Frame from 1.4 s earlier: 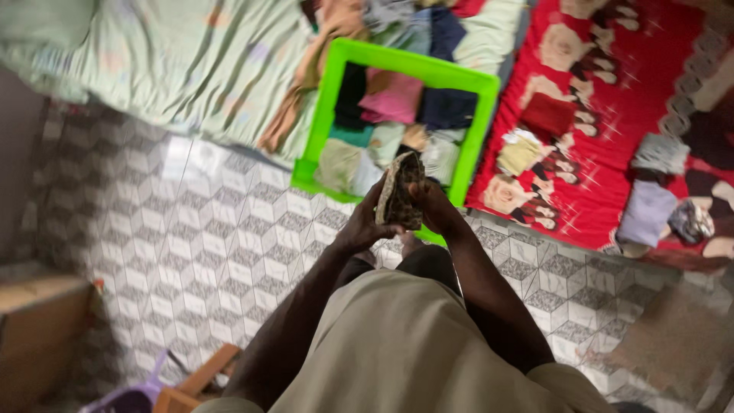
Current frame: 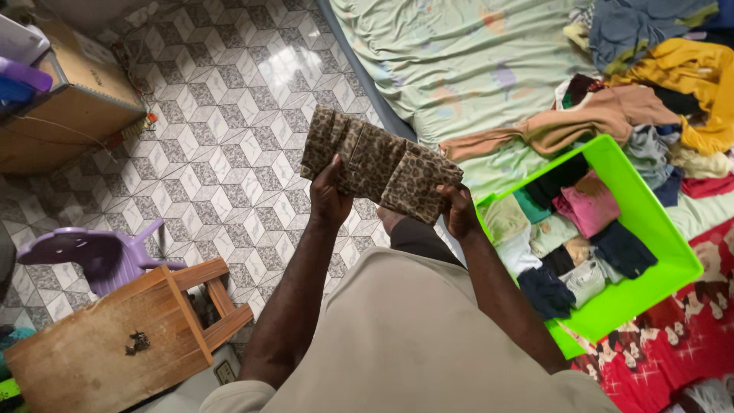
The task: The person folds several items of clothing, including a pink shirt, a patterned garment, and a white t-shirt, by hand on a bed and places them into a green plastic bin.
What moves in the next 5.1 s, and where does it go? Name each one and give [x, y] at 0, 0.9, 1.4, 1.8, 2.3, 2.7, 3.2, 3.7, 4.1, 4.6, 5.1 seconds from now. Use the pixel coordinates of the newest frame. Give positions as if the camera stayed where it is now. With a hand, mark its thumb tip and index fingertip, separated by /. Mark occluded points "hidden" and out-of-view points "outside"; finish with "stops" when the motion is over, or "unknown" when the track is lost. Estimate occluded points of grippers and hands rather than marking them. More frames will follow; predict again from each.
leopard-print garment: [381, 164] [371, 36] outside outside outside [447, 5] [445, 16] [442, 9] [443, 19] stops
left hand: [334, 159]/[345, 151] [345, 14]/[349, 3] outside outside outside outside outside outside outside outside outside
right hand: [441, 188]/[436, 185] [437, 51]/[400, 55] [467, 29]/[451, 29] [452, 41]/[450, 43] [474, 63]/[475, 68] [479, 57]/[477, 62] [473, 67]/[483, 71] stops

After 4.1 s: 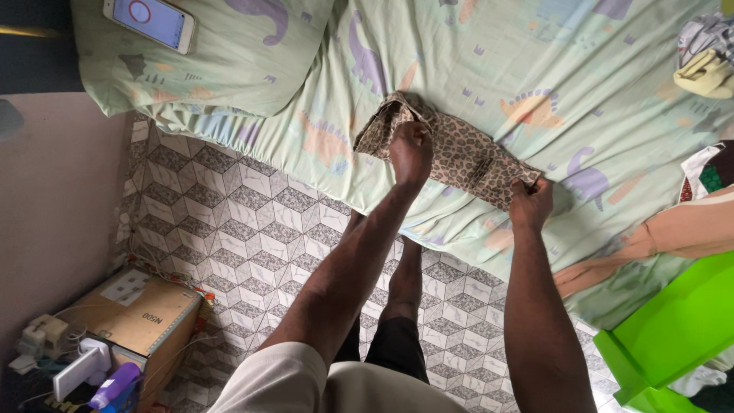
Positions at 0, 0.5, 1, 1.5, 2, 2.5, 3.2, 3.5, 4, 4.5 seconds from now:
leopard-print garment: [450, 149] [450, 149] [446, 148] [443, 149] [444, 151] [450, 151] [442, 142] [433, 140] stops
left hand: [423, 134]/[421, 126] [431, 131]/[393, 111] [397, 131]/[395, 116] [397, 120]/[382, 100] [370, 122]/[362, 120] [439, 187]/[473, 165] [481, 178]/[483, 171] [463, 156]/[466, 167] [447, 156]/[442, 149] [442, 153]/[430, 145]
right hand: [515, 181]/[528, 178] [514, 180]/[528, 178] [515, 181]/[530, 180] [515, 182]/[529, 181] [516, 184]/[532, 183] [519, 189]/[534, 191] [497, 178]/[513, 184] [453, 167]/[466, 163] [476, 177]/[485, 167] [456, 184]/[467, 160]

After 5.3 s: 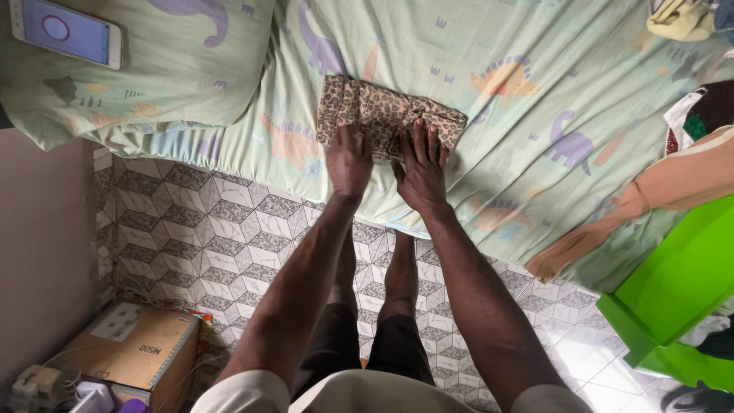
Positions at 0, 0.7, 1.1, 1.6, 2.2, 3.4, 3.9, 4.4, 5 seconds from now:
leopard-print garment: [390, 122] [392, 120] [415, 127] [420, 130] [428, 134] stops
left hand: [369, 132]/[357, 131] [344, 126]/[319, 119] [384, 149]/[371, 140] [439, 166]/[433, 143] [409, 112]/[421, 91] [413, 145]/[430, 116] [429, 155]/[430, 109] [426, 144]/[426, 106] [400, 123]/[399, 94]
right hand: [394, 163]/[404, 131] [389, 157]/[401, 121] [400, 157]/[406, 124] [449, 129]/[443, 132] [449, 133]/[452, 133] [444, 134]/[458, 127] [409, 137]/[424, 108] [426, 140]/[442, 108] [428, 139]/[438, 109]

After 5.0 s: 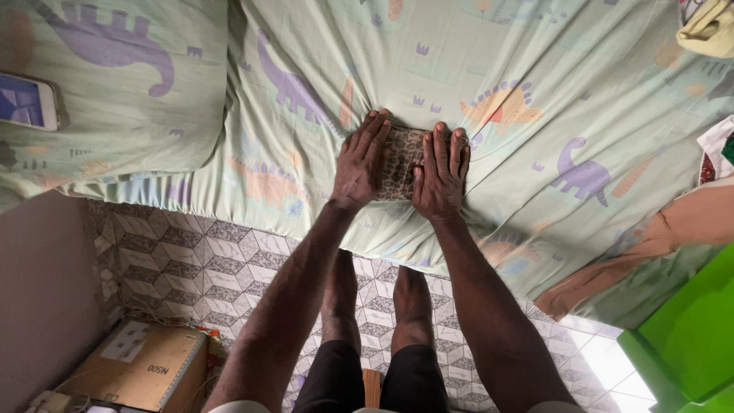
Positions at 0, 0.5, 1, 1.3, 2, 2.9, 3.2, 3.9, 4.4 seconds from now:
leopard-print garment: [419, 162] [416, 165] [414, 165] [414, 164] [418, 167] [411, 174] [382, 229] outside outside
left hand: [389, 151]/[386, 120] [385, 124]/[385, 127] [383, 130]/[386, 130] [390, 121]/[383, 126] [412, 165]/[395, 118] [399, 185]/[390, 164] [366, 249]/[377, 218] outside/[266, 407] outside
right hand: [420, 166]/[429, 134] [419, 167]/[428, 135] [419, 167]/[427, 137] [418, 167]/[428, 136] [418, 168]/[428, 136] [421, 175]/[447, 159] [406, 211]/[406, 202] outside/[352, 353] outside

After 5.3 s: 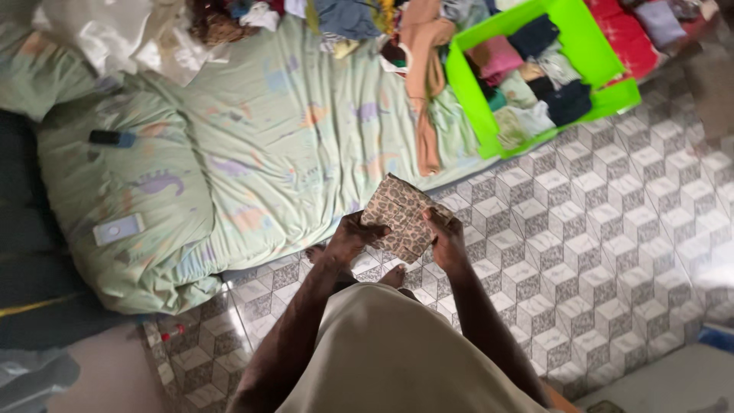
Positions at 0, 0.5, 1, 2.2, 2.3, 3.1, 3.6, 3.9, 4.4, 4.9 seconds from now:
leopard-print garment: [404, 218] [488, 249] [552, 240] [601, 109] [595, 100] [538, 96] [523, 95] [521, 97] [514, 105] [513, 102]
left hand: [384, 232]/[382, 220] [462, 243]/[457, 229] [510, 237]/[505, 227] [554, 136]/[545, 135] [550, 131]/[542, 131] [506, 129]/[494, 126] [517, 123]/[493, 116] [523, 126]/[510, 109] [505, 136]/[492, 123] [513, 133]/[495, 118]
right hand: [433, 216]/[426, 215] [493, 244]/[487, 247] [552, 245]/[539, 245] [596, 126]/[592, 127] [591, 116]/[587, 117] [537, 106]/[535, 111] [517, 117]/[514, 120] [513, 122]/[511, 125] [515, 129]/[508, 110] [510, 128]/[504, 112]

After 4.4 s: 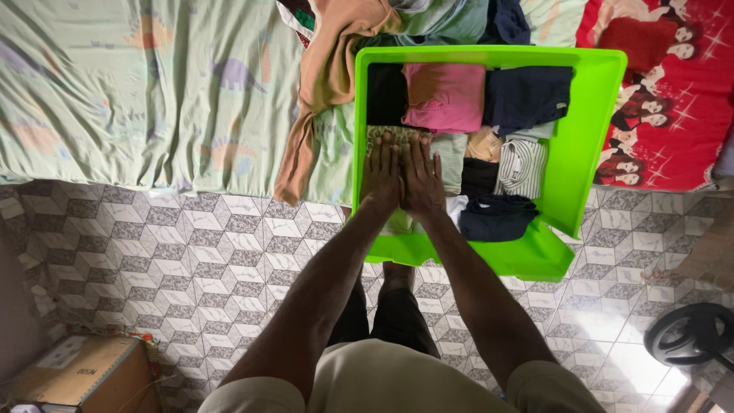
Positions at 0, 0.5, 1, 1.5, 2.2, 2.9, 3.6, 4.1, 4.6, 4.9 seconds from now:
leopard-print garment: [397, 155] [395, 151] [396, 148] [391, 153] [441, 175] stops
left hand: [398, 173]/[394, 143] [402, 179]/[393, 141] [401, 179]/[391, 139] [394, 202]/[382, 168] [392, 235]/[382, 192] [451, 286]/[448, 266] [457, 306]/[457, 288] [497, 337]/[499, 319] [649, 398]/[645, 376] [661, 371]/[656, 354]
right hand: [398, 180]/[408, 146] [398, 173]/[408, 141] [397, 172]/[408, 141] [394, 176]/[408, 143] [424, 209]/[436, 178] [563, 285]/[567, 276] [574, 360]/[577, 346] [608, 398]/[608, 384] outside/[710, 412] [733, 410]/[732, 396]

